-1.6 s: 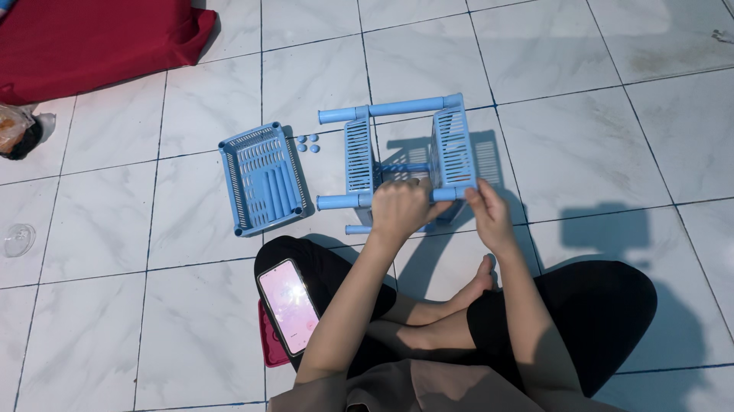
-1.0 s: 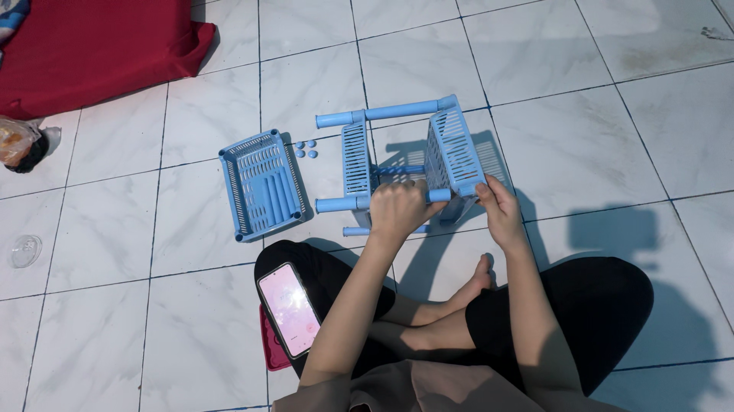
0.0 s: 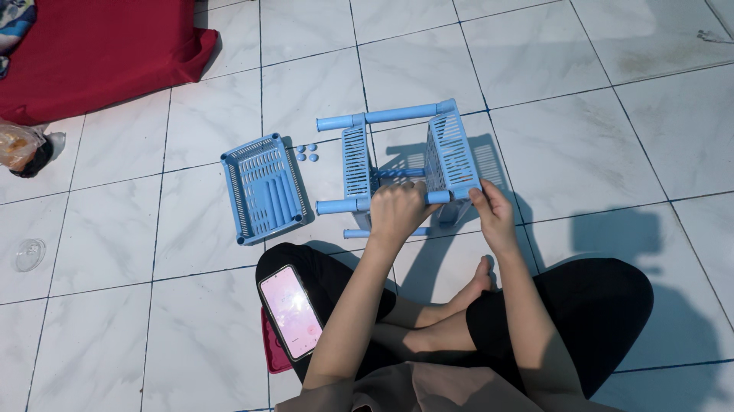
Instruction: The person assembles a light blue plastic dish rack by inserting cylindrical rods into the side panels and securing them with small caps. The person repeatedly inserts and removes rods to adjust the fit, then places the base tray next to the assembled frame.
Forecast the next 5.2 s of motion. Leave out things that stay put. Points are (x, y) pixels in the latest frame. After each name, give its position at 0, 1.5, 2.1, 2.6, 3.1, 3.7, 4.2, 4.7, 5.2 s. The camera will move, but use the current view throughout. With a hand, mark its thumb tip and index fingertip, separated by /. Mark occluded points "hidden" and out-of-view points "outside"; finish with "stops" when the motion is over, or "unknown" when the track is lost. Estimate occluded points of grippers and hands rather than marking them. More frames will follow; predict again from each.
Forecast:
light blue slotted basket tray: (452, 158) (484, 151) (490, 147) (502, 140) (509, 133) (536, 134) (505, 132) (453, 139) (234, 172)
left hand: (450, 200)/(412, 204) (442, 199)/(415, 200) (439, 197)/(417, 199) (444, 198)/(424, 175) (416, 178)/(413, 173) (442, 196)/(428, 170) (466, 271)/(411, 184) (412, 253)/(406, 228) (258, 265)/(249, 244)
right hand: (473, 190)/(466, 180) (476, 193)/(482, 183) (486, 191)/(493, 180) (494, 187)/(502, 176) (498, 183)/(506, 174) (503, 191)/(511, 186) (468, 235)/(476, 236) (468, 232)/(493, 233) (546, 195)/(595, 179)

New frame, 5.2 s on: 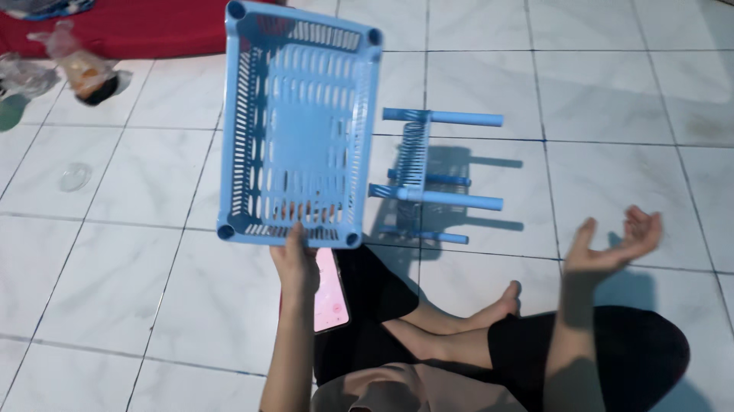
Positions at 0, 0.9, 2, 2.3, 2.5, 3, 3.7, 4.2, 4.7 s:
light blue slotted basket tray: (300, 128) (232, 163) (239, 160) stops
left hand: (299, 223)/(293, 201) (233, 202)/(237, 198) (242, 197)/(230, 201) (235, 207)/(227, 208) (235, 217)/(234, 215) (230, 248)/(226, 247) (375, 242)/(372, 236) (413, 194)/(407, 176) (425, 199)/(391, 154)
right hand: (591, 226)/(650, 221) (589, 256)/(602, 248) (560, 251)/(578, 233) (553, 249)/(571, 230) (549, 245)/(568, 226) (561, 251)/(581, 235) (553, 242)/(572, 232) (521, 239)/(531, 225) (473, 246)/(475, 230)

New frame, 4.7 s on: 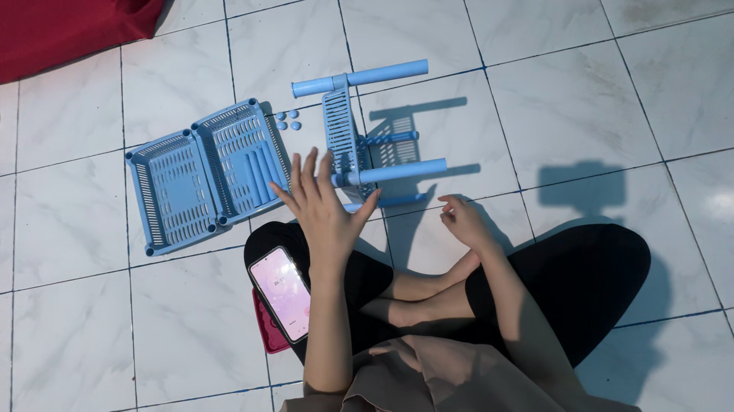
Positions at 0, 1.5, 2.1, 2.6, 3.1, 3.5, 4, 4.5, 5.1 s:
light blue rack frame with rods: (341, 136) (351, 132) (351, 134) (353, 135) (354, 135) (353, 135) (352, 135) (356, 134) (358, 134)
left hand: (381, 193)/(328, 155) (373, 187)/(329, 149) (372, 186)/(330, 147) (371, 184)/(330, 149) (373, 185)/(331, 149) (370, 186)/(331, 147) (366, 186)/(326, 141) (370, 185)/(328, 140) (371, 187)/(341, 143)
right hand: (446, 211)/(444, 195) (400, 185)/(385, 166) (388, 178)/(387, 163) (384, 173)/(399, 171) (386, 183)/(401, 183) (395, 192)/(406, 188) (385, 183)/(393, 165) (385, 178)/(406, 170) (402, 192)/(420, 178)

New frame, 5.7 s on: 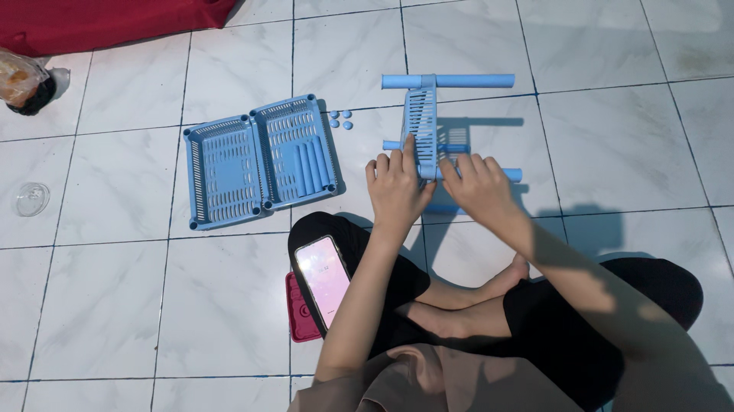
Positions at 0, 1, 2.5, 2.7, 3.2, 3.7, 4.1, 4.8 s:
light blue rack frame with rods: (420, 132) (426, 130) (426, 131) (427, 130) (429, 131) (435, 132) (429, 129) (430, 130)
light blue cylindrical rod: (479, 174) (482, 178) (480, 179) (485, 178) (484, 178) (491, 185) (485, 177) (488, 179)
right hand: (447, 179)/(446, 161) (452, 196)/(466, 181) (456, 185)/(471, 168) (464, 193)/(462, 167) (456, 184)/(468, 168) (467, 200)/(476, 192) (455, 177)/(466, 158) (473, 179)/(456, 161)

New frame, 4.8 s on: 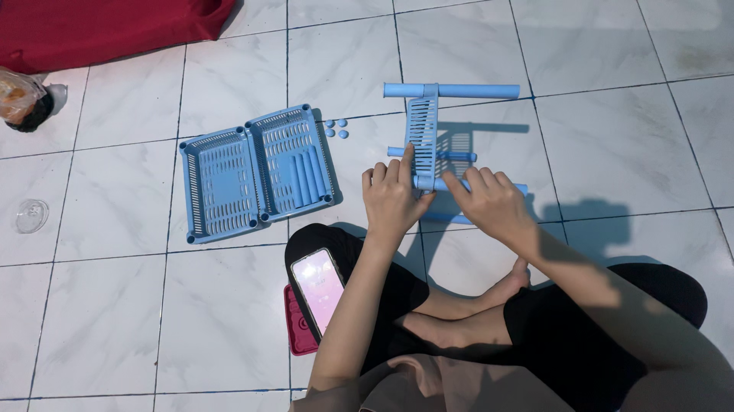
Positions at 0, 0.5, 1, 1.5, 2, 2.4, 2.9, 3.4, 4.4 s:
light blue rack frame with rods: (422, 140) (424, 140) (389, 145) (422, 139) (423, 138) (423, 141) (418, 148) stops
light blue cylindrical rod: (482, 187) (478, 187) (519, 195) (518, 226) (490, 248) (430, 258) (365, 239) (296, 191) (283, 180)
left hand: (431, 189)/(408, 146) (435, 187)/(407, 146) (404, 189)/(373, 146) (424, 193)/(405, 146) (427, 193)/(406, 148) (420, 196)/(397, 155) (291, 249)/(285, 235) (308, 206)/(309, 188) (300, 192)/(281, 188)
right hand: (467, 187)/(449, 170) (447, 191)/(466, 191) (495, 205)/(514, 195) (497, 239)/(512, 234) (470, 259)/(478, 255) (414, 258)/(424, 259) (375, 240)/(357, 229) (305, 200)/(304, 182) (424, 251)/(415, 245)

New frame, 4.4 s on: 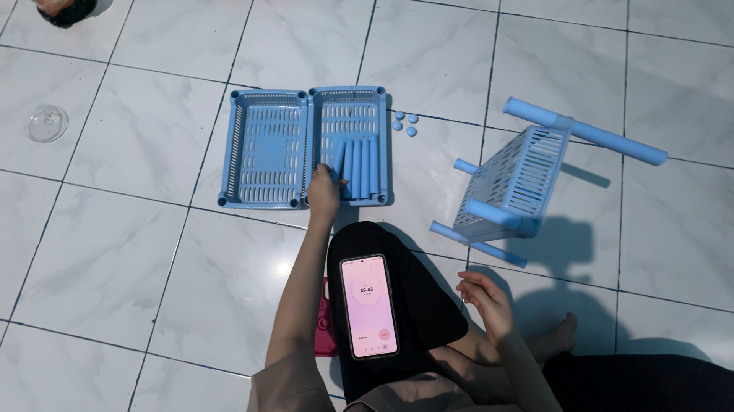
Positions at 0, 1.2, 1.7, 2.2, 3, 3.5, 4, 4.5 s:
light blue rack frame with rods: (514, 183) (514, 183) (530, 171) (534, 215) (518, 176) (508, 172) (531, 182) (507, 178)
light blue cylindrical rod: (337, 167) (354, 182) stops
left hand: (346, 181)/(328, 171) (533, 164)/(523, 132) (553, 201)/(513, 148) (554, 251)/(519, 194) (517, 259)/(486, 221) (497, 256)/(476, 233) (533, 270)/(525, 223) (509, 260)/(491, 217)
right hand: (470, 285)/(459, 275) (491, 285)/(482, 274) (524, 272)/(517, 259) (633, 242)/(621, 215) (608, 246)/(601, 239) (572, 257)/(569, 248) (573, 276)/(615, 264) (529, 260)/(539, 249)

